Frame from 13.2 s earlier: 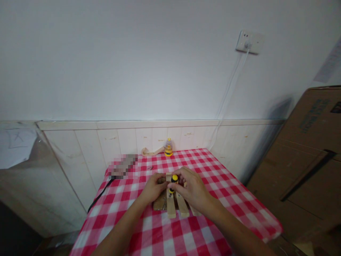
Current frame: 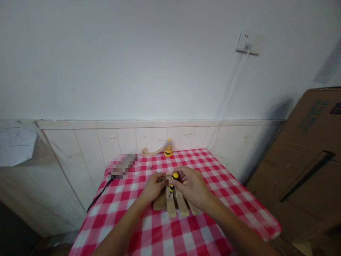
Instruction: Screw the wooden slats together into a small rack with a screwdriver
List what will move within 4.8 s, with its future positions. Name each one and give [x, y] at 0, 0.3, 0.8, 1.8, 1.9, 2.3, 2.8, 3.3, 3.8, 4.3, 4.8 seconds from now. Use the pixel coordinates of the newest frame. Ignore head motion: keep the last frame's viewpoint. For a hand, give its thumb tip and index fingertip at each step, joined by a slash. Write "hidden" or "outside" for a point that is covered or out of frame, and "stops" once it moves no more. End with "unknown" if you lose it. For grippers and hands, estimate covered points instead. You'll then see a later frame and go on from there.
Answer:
yellow and black screwdriver: [173, 183] [173, 183] [172, 184] [215, 186] [217, 187] [214, 190] [209, 193] stops
left hand: [169, 181]/[169, 180] [168, 181]/[169, 179] [168, 182]/[169, 179] [165, 178]/[167, 179] [165, 179]/[167, 180] [164, 178]/[165, 176] [167, 178]/[168, 172] [169, 176]/[172, 177] [169, 175]/[170, 177] stops
right hand: [171, 180]/[172, 178] [172, 181]/[169, 176] [170, 182]/[169, 177] [217, 184]/[221, 185] [219, 184]/[222, 185] [211, 190]/[214, 190] [206, 201]/[199, 191] [198, 206]/[191, 206] [190, 223]/[180, 207] [179, 211]/[174, 211] [194, 207]/[188, 198]

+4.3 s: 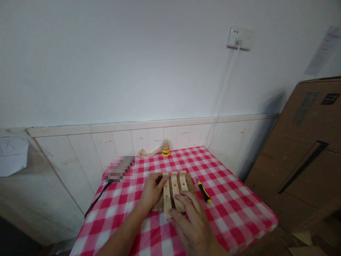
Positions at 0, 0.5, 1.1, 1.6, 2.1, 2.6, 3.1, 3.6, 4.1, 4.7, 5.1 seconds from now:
yellow and black screwdriver: [202, 191] [202, 191] [209, 177] [175, 182] [170, 184] [170, 181] [168, 187] [169, 185] [168, 186] [170, 182] [169, 175]
right hand: [175, 211]/[171, 211] [190, 205]/[184, 197] [211, 181]/[210, 177] [178, 179]/[173, 171] [174, 181]/[162, 174] [174, 177]/[164, 169] [174, 187]/[159, 182] [175, 182]/[162, 177] [173, 184]/[159, 177] [169, 179]/[167, 175] [168, 172]/[165, 167]

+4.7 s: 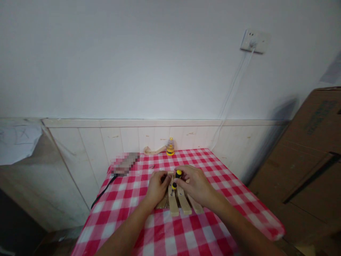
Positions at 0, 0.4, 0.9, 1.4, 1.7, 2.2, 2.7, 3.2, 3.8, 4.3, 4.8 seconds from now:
yellow and black screwdriver: [176, 181] [176, 174] [174, 174] [174, 172] [174, 172] [176, 171] [212, 187] [209, 194] stops
wooden slat rack on brown taped base: [178, 194] [178, 194] [178, 194] [178, 194] [178, 194] [178, 194] [180, 192] [181, 184] [178, 176] [177, 173] [177, 173]
left hand: [170, 174]/[171, 176] [170, 174]/[171, 176] [169, 175]/[170, 177] [169, 175]/[171, 176] [169, 174]/[171, 175] [169, 174]/[170, 176] [168, 174]/[168, 176] [168, 170]/[164, 178] [169, 169]/[168, 167] [164, 170]/[165, 169] [164, 171]/[161, 169]
right hand: [175, 178]/[174, 174] [175, 171]/[172, 166] [176, 172]/[167, 166] [173, 170]/[172, 168] [173, 169]/[173, 168] [175, 168]/[176, 166] [211, 188]/[212, 187] [197, 191]/[195, 182] [184, 173]/[182, 164] [179, 162]/[174, 159] [179, 163]/[174, 161]

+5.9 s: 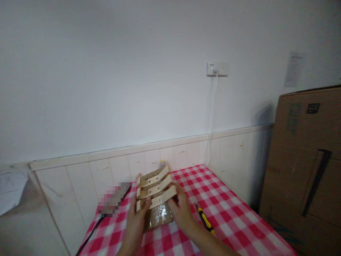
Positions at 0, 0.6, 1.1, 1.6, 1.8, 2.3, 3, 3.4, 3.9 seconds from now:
yellow and black screwdriver: [205, 220] [200, 213] [208, 196] [182, 199] [181, 200] [177, 201] [180, 196] [206, 203] [199, 217]
wooden slat rack on brown taped base: [156, 196] [157, 197] [165, 203] [166, 206] [166, 207] [166, 207] [166, 207] [156, 200] [153, 200]
left hand: [150, 195]/[144, 189] [152, 198]/[139, 186] [160, 205]/[149, 190] [162, 208]/[152, 191] [162, 207]/[153, 191] [163, 208]/[153, 191] [162, 206]/[153, 191] [153, 197]/[155, 192] [151, 198]/[154, 192]
right hand: [167, 195]/[164, 187] [200, 214]/[197, 209] [209, 197]/[206, 193] [187, 200]/[182, 193] [186, 201]/[180, 194] [183, 203]/[172, 200] [184, 197]/[181, 191] [206, 202]/[208, 200] [202, 219]/[198, 221]

